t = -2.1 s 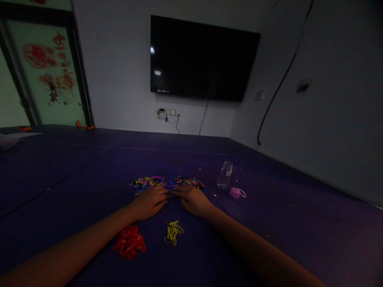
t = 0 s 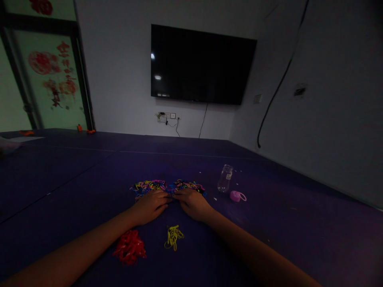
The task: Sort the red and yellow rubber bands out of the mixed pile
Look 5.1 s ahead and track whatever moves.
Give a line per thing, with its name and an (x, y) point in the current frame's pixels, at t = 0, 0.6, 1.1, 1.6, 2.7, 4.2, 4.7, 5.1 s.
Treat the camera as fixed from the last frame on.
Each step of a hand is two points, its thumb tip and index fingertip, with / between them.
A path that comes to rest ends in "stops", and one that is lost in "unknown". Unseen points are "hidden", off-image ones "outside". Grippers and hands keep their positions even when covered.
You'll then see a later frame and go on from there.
yellow rubber band: hidden hidden hidden hidden (175, 197) (170, 225) (167, 243) hidden
right hand: (181, 203)/(172, 202) (181, 203)/(172, 202) (182, 202)/(172, 201) (181, 201)/(172, 200) (180, 201)/(173, 201) (170, 219)/(179, 231) (169, 235)/(173, 238) (175, 210)/(173, 215)

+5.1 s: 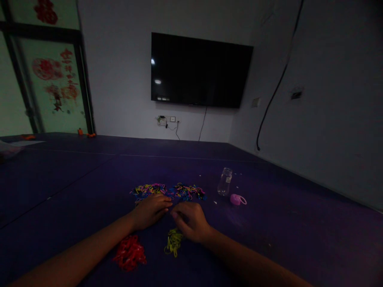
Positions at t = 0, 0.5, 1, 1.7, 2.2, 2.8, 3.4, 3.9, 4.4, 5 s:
yellow rubber band: hidden hidden hidden hidden (173, 202) (173, 216) hidden hidden hidden hidden
right hand: (175, 214)/(172, 219) (180, 200)/(176, 200) (179, 202)/(175, 201) (179, 203)/(177, 204) (180, 206)/(172, 207) (178, 214)/(173, 217) (186, 201)/(180, 203) (191, 195)/(185, 198) (190, 197)/(183, 196) (187, 204)/(180, 205)

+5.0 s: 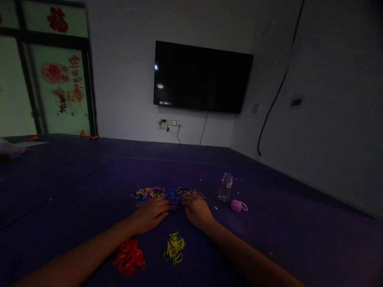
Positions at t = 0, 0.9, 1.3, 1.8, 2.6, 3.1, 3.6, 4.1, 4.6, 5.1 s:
right hand: (188, 209)/(181, 210) (191, 202)/(182, 195) (190, 202)/(181, 195) (188, 205)/(179, 196) (187, 204)/(178, 198) (186, 205)/(176, 196) (185, 207)/(176, 204) (189, 200)/(182, 193) (186, 203)/(178, 197) (183, 205)/(175, 203)

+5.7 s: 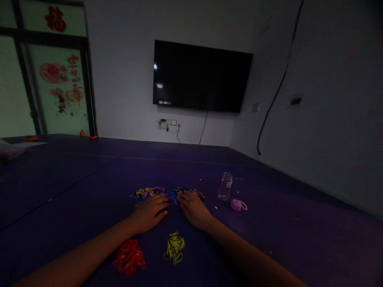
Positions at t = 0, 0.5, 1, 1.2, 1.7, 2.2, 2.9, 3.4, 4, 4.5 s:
yellow rubber band: hidden hidden (180, 194) (181, 194) (176, 197) (173, 200) (177, 237) hidden hidden hidden
left hand: (167, 212)/(172, 208) (166, 212)/(172, 207) (166, 212)/(172, 207) (166, 212)/(172, 207) (165, 212)/(173, 204) (165, 214)/(175, 204) (166, 211)/(172, 203) (165, 211)/(172, 203) (160, 204)/(166, 203) (160, 206)/(165, 202)
right hand: (182, 205)/(175, 201) (183, 202)/(176, 198) (185, 198)/(178, 196) (185, 198)/(178, 196) (179, 205)/(174, 206) (178, 208)/(171, 206) (179, 229)/(179, 240) (185, 205)/(181, 211) (191, 197)/(188, 201) (190, 197)/(186, 198)

